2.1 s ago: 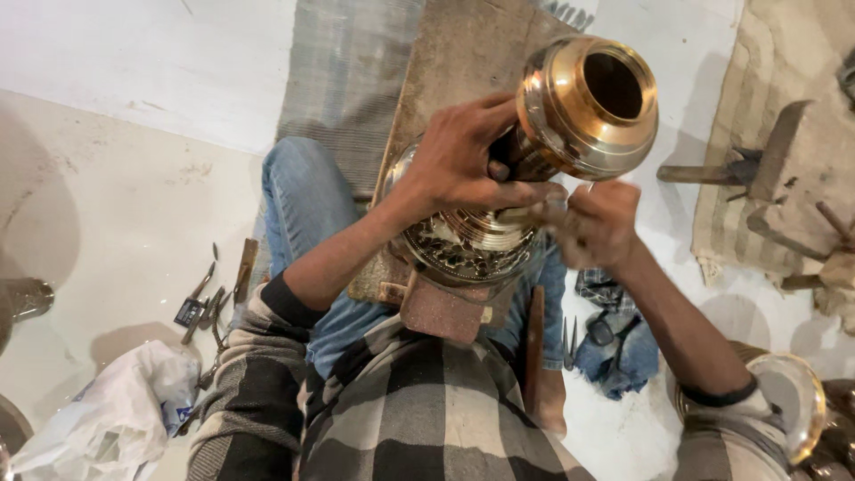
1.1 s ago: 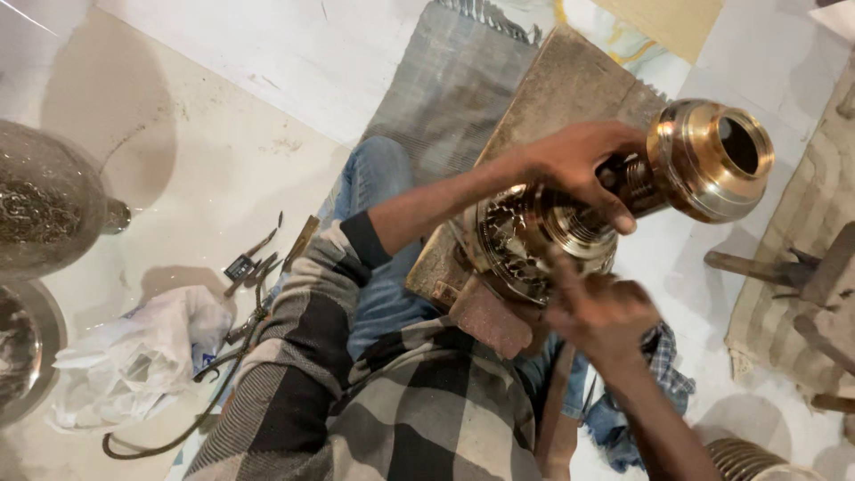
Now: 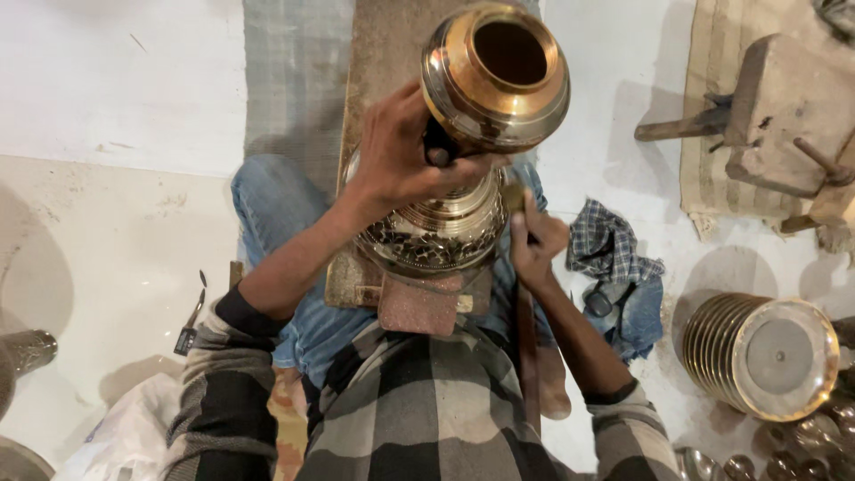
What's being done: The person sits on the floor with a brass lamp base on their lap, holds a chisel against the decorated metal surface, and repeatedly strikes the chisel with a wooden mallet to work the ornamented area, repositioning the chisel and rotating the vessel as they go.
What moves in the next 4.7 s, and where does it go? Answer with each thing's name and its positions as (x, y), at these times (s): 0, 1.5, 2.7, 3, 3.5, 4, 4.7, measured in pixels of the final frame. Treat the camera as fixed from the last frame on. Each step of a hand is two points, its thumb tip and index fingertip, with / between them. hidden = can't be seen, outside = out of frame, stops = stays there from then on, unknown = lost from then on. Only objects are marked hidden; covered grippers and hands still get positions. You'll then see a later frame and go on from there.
engraved brass vase: (454, 184) (441, 180) (437, 157) (441, 170) (442, 172) (434, 173) (442, 173)
small dark chisel: (438, 155) (429, 154) (402, 153) (403, 144) hidden hidden hidden
flat brass strip tool: (514, 200) (485, 205) (476, 202) (428, 223) (455, 225) (468, 219) (427, 248)
left hand: (494, 164)/(476, 99) (482, 169)/(475, 99) (447, 169)/(460, 79) (449, 169)/(466, 81) (483, 165)/(492, 83) (458, 164)/(476, 91) (484, 168)/(480, 75)
right hand: (498, 211)/(495, 187) (478, 216)/(469, 208) (470, 222)/(443, 217) (432, 254)/(414, 227) (455, 240)/(426, 226) (472, 235)/(449, 224) (431, 271)/(428, 231)

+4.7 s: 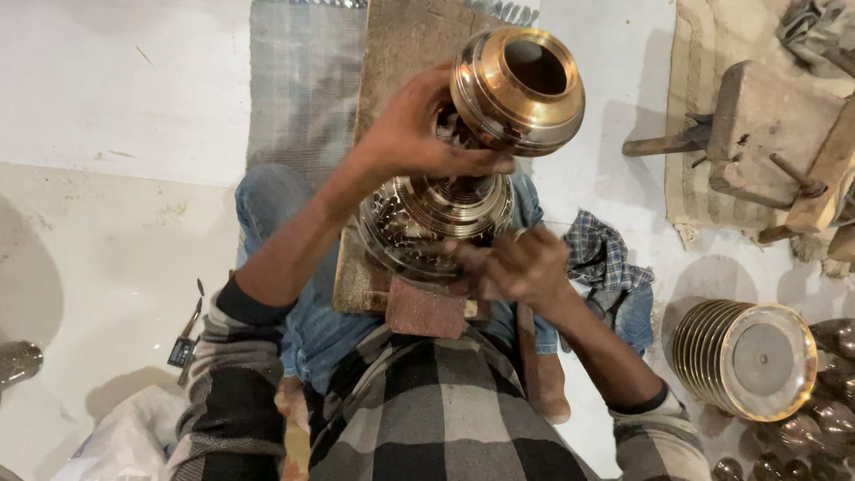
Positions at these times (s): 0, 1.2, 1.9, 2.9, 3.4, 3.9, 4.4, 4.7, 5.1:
engraved brass vase: (461, 176) (471, 200) stops
small dark chisel: hidden (341, 267) (324, 222) (251, 211) (375, 239) (415, 271) (431, 272) hidden hidden
long wooden mallet stick: (526, 350) (526, 350) (526, 350) (526, 350) (526, 352) (552, 333) (607, 261) (460, 256) (485, 275)
flat brass strip tool: (444, 249) (529, 242) (566, 217) (574, 242) (555, 285) hidden hidden hidden hidden
grey cord: (434, 290) (438, 286) (436, 313) (450, 206) stops
left hand: (504, 171)/(499, 87) (377, 258)/(364, 235) (382, 199)/(360, 213) (265, 181)/(263, 170) (400, 245)/(380, 213) (431, 262)/(428, 241) (425, 260)/(438, 250) (408, 278)/(412, 264) (406, 284)/(410, 274)
right hand: (447, 272)/(446, 231) (523, 249)/(512, 233) (556, 207)/(541, 219) (569, 230)/(564, 217) (529, 299)/(549, 284) (559, 333)/(580, 306) (535, 317)/(554, 299) (552, 313)/(555, 277) (555, 288)/(563, 267)

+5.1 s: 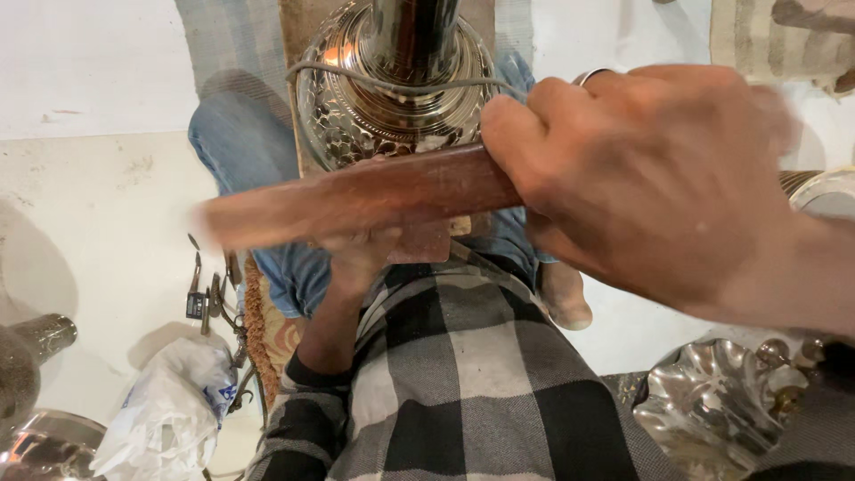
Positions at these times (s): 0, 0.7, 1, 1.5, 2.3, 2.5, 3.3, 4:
long wooden mallet stick: (474, 178) (482, 175) (383, 204) (436, 187) (429, 198) (475, 178) (537, 195) (575, 189)
left hand: (376, 202)/(376, 189) (387, 206)/(367, 183) (396, 205)/(382, 192) (382, 204)/(367, 190) (390, 208)/(378, 198) (368, 198)/(363, 193) (434, 182)/(480, 168) (431, 181)/(466, 167)
right hand: (533, 176)/(537, 143) (516, 185)/(536, 159) (506, 184)/(520, 158) (482, 177)/(494, 147) (482, 191)/(492, 154) (531, 183)/(547, 167) (529, 228)/(545, 220) (579, 210)/(603, 197)

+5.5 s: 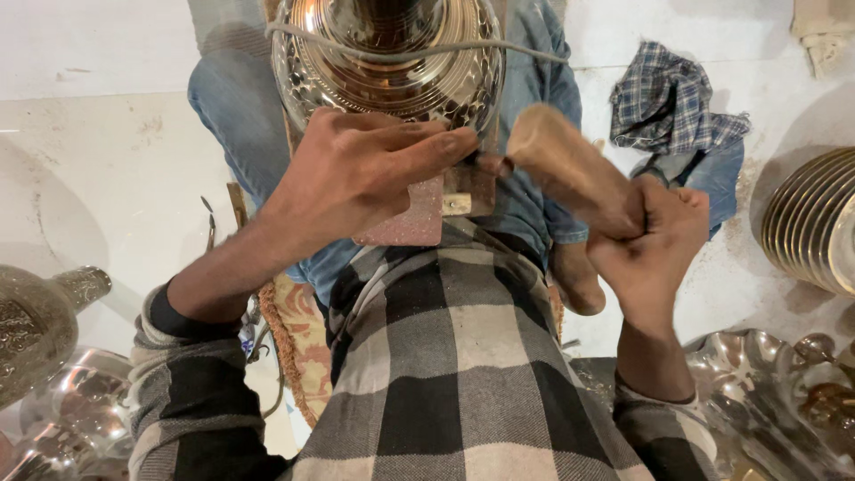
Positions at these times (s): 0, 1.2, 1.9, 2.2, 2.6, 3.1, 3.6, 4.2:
small dark chisel: (484, 160) (381, 132) (396, 136) (399, 135) (403, 134) (412, 133) (415, 138) (417, 146)
long wooden mallet stick: (588, 184) (561, 136) (627, 106) (572, 109) (573, 108) (667, 107) (582, 108) (582, 108)
left hand: (408, 147)/(463, 132) (360, 137)/(382, 116) (363, 164)/(379, 113) (362, 163)/(370, 112) (362, 157)/(381, 104) (361, 147)/(392, 105) (355, 153)/(389, 104) (376, 169)/(390, 122)
right hand: (591, 226)/(611, 217) (593, 167)/(615, 156) (631, 158)/(647, 115) (630, 163)/(649, 115) (624, 169)/(646, 125) (628, 158)/(653, 122) (637, 163)/(658, 117) (636, 158)/(659, 108)

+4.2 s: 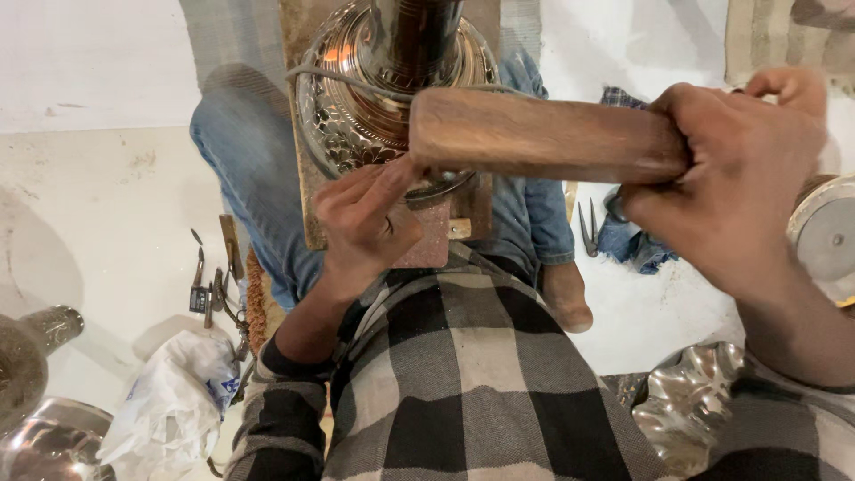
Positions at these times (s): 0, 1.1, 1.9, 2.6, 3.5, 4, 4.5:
small dark chisel: (441, 174) hidden (413, 189) (402, 198) hidden hidden (275, 127)
long wooden mallet stick: (588, 140) (471, 190) (507, 208) (442, 240) (474, 207) (478, 223) (567, 143)
left hand: (400, 195)/(420, 153) (411, 205)/(403, 197) (444, 212)/(414, 173) (445, 216)/(417, 179) (405, 226)/(416, 187) (432, 210)/(419, 175) (318, 143)/(291, 109)
right hand: (635, 181)/(654, 140) (554, 233)/(570, 191) (555, 197)/(580, 171) (539, 209)/(574, 186) (549, 199)/(584, 183) (541, 208)/(584, 193) (482, 235)/(492, 228)

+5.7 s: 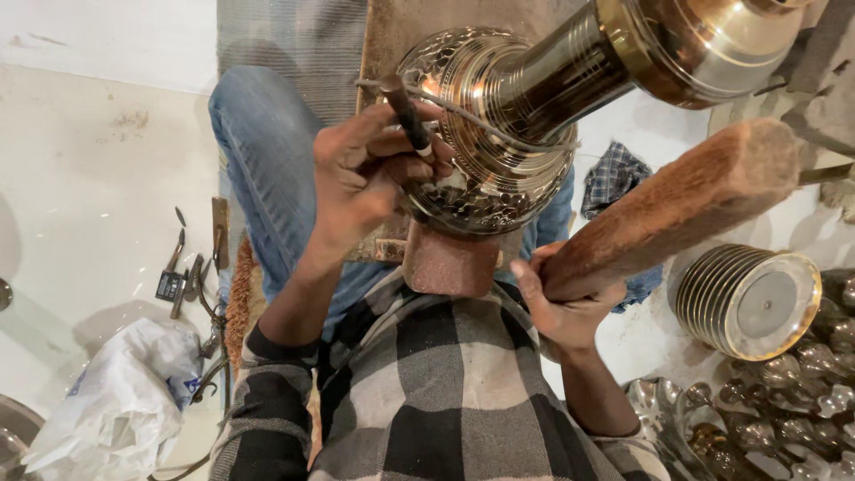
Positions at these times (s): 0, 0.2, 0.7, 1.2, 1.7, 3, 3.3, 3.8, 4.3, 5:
engraved brass vase: (514, 107) (514, 107) (512, 112) (519, 120) (526, 126) stops
small dark chisel: (409, 120) (355, 102) (352, 88) (318, 58) (546, 191) (477, 240) (478, 235) (492, 236) hidden hidden
long wooden mallet stick: (648, 220) (697, 202) (615, 191) (628, 160) (627, 183) (609, 336) (634, 309) (623, 309) (653, 276) (647, 270)
left hand: (410, 153)/(427, 110) (390, 136)/(381, 90) (367, 120)/(368, 76) (341, 84)/(331, 33) (516, 198)/(562, 180) (512, 260)/(490, 222) (511, 266)/(489, 222) (504, 279)/(487, 219) (508, 271)/(469, 210) (498, 266)/(475, 207)
right hand: (522, 261)/(539, 254) (553, 238)/(579, 214) (525, 235)/(545, 202) (526, 233)/(533, 241) (531, 248)/(545, 230) (664, 288)/(696, 269) (667, 272)/(714, 271) (666, 278)/(704, 261) (673, 252)/(714, 255) (656, 246)/(706, 247)

